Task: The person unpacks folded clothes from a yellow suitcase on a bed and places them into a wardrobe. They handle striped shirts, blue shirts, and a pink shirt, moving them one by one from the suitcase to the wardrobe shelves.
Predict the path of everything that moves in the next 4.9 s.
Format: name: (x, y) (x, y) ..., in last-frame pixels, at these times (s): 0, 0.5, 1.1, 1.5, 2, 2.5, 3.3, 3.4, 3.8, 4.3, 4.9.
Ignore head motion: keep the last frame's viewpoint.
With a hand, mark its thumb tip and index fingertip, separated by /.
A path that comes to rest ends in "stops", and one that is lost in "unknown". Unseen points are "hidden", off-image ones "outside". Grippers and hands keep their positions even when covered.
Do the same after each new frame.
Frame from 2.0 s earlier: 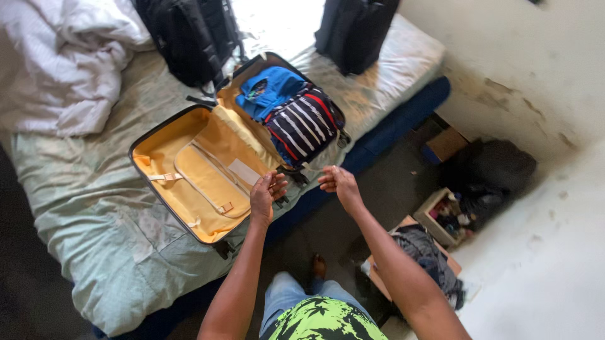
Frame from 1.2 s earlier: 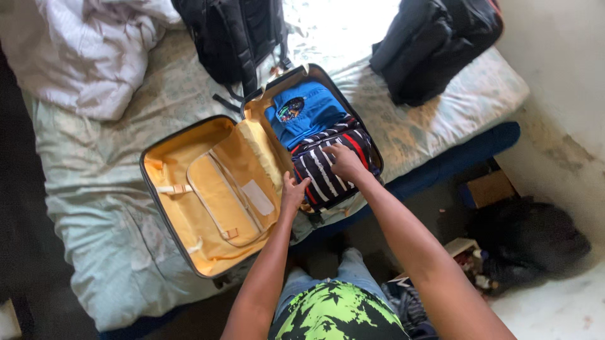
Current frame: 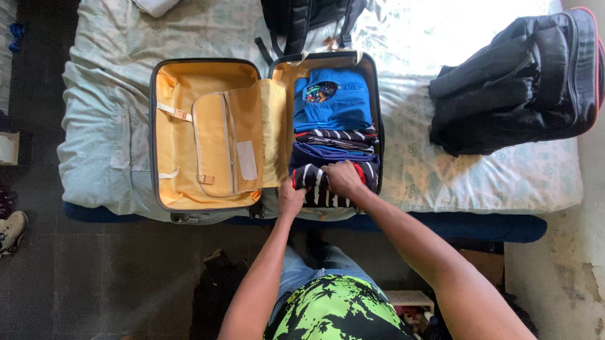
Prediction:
folded black, white and red striped garment: (329, 184) (314, 134) (243, 160) (156, 195) (18, 224) outside outside outside outside outside outside
left hand: (310, 186)/(302, 179) (268, 155)/(289, 138) (219, 188)/(235, 174) (124, 231)/(135, 211) outside outside outside outside outside outside outside
right hand: (326, 182)/(323, 172) (322, 137)/(317, 126) (268, 149)/(253, 154) (160, 207)/(157, 198) outside outside outside outside outside outside outside

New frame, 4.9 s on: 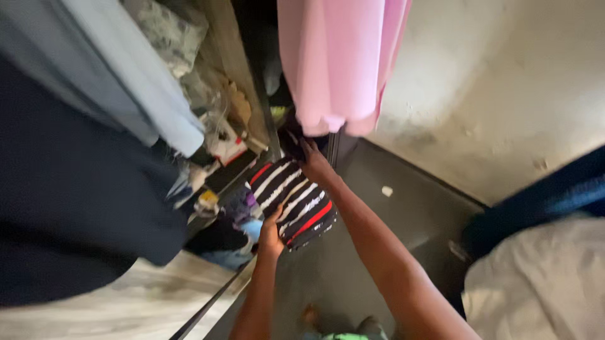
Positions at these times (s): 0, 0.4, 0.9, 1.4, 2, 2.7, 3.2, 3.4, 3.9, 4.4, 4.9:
folded black, white and red striped garment: (292, 202) (331, 167) (416, 156) (447, 145) (432, 150) (417, 116) (368, 57) (369, 91) (330, 100) (401, 79) (401, 79)
wood-grain wardrobe door: (333, 147) (389, 110) (425, 49) (435, 52) (449, 56) outside outside outside outside outside hidden
left hand: (280, 206)/(288, 199) (305, 182)/(308, 179) (374, 175)/(369, 170) (388, 167)/(384, 163) (377, 170)/(370, 164) (337, 145)/(335, 142) (333, 109)/(316, 84) (325, 134)/(301, 127) (295, 142)/(275, 135) (310, 187)/(288, 181) outside
right hand: (302, 161)/(304, 136) (334, 149)/(351, 123) (403, 150)/(416, 128) (407, 128)/(421, 101) (402, 141)/(426, 117) (363, 129)/(350, 118) (304, 87)/(297, 74) (314, 115)/(313, 87) (297, 135)/(282, 124) (317, 156)/(302, 144) (274, 257)/(259, 271)

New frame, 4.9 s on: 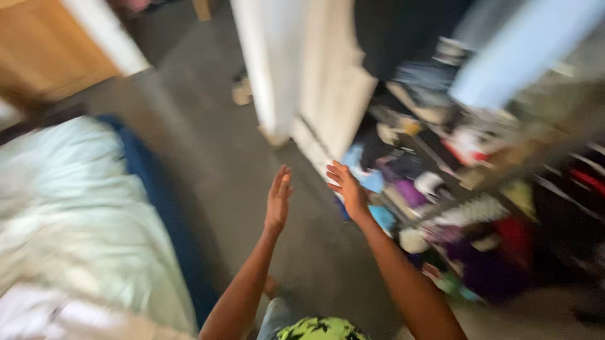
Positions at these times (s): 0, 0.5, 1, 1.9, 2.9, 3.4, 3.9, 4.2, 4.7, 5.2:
left hand: (284, 179)/(282, 167) (148, 198)/(150, 190) (51, 120)/(59, 125) outside outside outside outside outside outside outside
right hand: (348, 166)/(334, 162) (220, 151)/(210, 158) (106, 76)/(106, 92) outside outside outside outside outside outside outside

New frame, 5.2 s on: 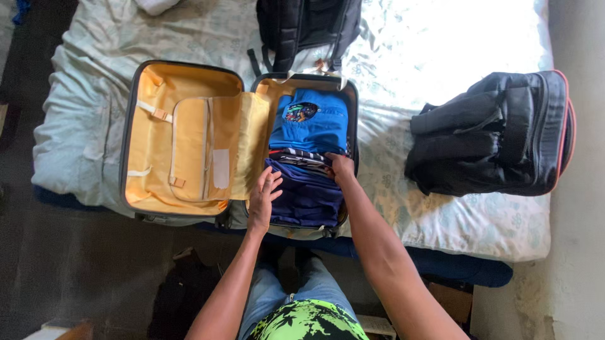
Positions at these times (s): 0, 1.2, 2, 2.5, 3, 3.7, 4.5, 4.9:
black, white and red striped shirt with grey lining: (302, 158) (287, 194) (88, 199) outside outside outside outside outside
left hand: (268, 176)/(270, 168) (222, 167)/(235, 143) (35, 249)/(65, 224) outside outside outside outside outside
right hand: (327, 152)/(327, 159) (317, 204)/(317, 188) (49, 147)/(46, 154) (15, 189)/(16, 192) outside outside outside outside

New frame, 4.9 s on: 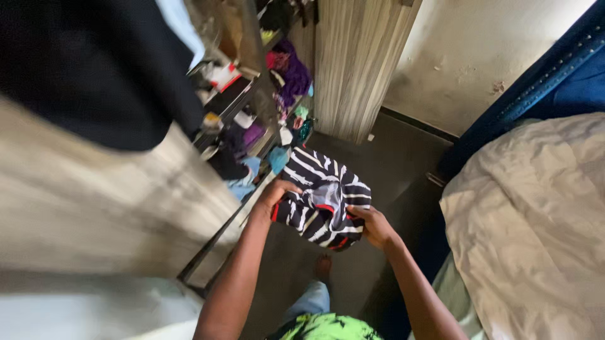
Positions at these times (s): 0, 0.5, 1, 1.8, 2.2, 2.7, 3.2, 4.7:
black, white and red striped shirt with grey lining: (321, 198) (341, 100) (309, 52) (265, 8) (277, 1) (283, 14) (273, 27) hidden
left hand: (297, 189)/(308, 170) (317, 92)/(320, 84) (293, 38)/(292, 22) outside (273, 5)/outside (271, 19)/(256, 5) (264, 29)/(250, 22) (280, 210)/(267, 217)
right hand: (351, 205)/(343, 206) (365, 110)/(359, 110) (329, 65)/(325, 59) (282, 51)/(280, 54) outside (279, 3)/outside (270, 20)/(256, 1) (252, 164)/(252, 183)

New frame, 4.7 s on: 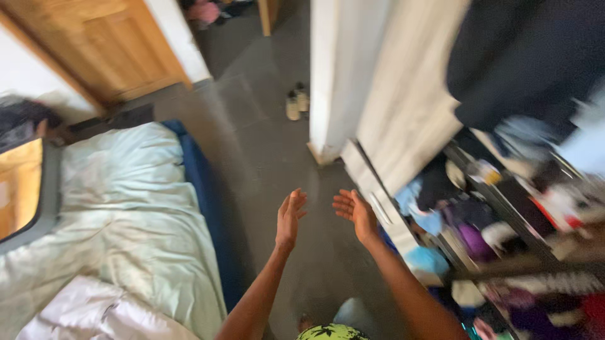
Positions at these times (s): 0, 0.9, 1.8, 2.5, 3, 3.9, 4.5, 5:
left hand: (292, 194)/(299, 191) (174, 56)/(183, 66) outside/(92, 5) outside outside outside outside outside
right hand: (356, 192)/(340, 193) (226, 33)/(219, 47) outside outside outside outside outside outside

